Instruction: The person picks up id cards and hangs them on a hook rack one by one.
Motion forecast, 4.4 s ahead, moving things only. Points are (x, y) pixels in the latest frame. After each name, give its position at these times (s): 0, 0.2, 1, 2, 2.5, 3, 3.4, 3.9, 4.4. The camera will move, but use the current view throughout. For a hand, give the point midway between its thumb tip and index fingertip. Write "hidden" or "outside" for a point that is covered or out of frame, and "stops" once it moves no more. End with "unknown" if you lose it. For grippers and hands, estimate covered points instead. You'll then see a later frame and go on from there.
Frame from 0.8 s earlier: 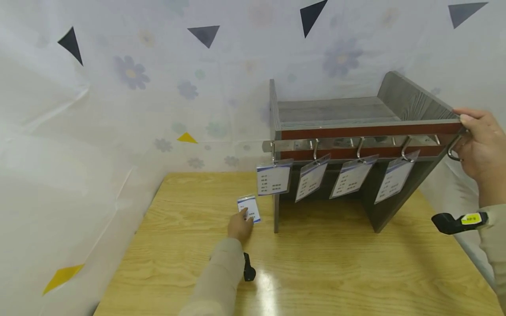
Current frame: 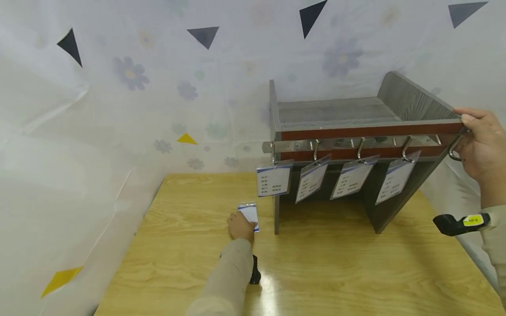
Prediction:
white and blue ID card in clear sleeve: (249, 218) (249, 219) (251, 227) (250, 234) (248, 235) (253, 236) (263, 238) (275, 238) (288, 238)
left hand: (250, 218) (249, 219) (249, 221) (245, 215) (243, 216) (246, 216) (255, 218) (266, 215) (283, 212)

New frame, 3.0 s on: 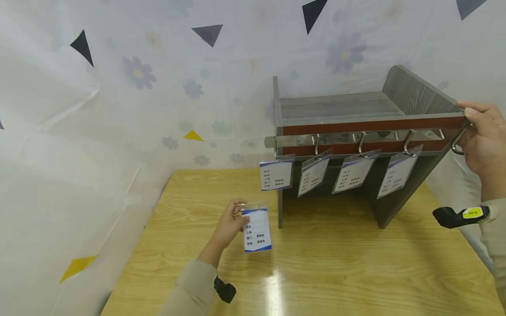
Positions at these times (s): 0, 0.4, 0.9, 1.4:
white and blue ID card in clear sleeve: (256, 229) (266, 231) (277, 231) (290, 230)
left hand: (250, 210) (258, 212) (268, 209) (284, 205)

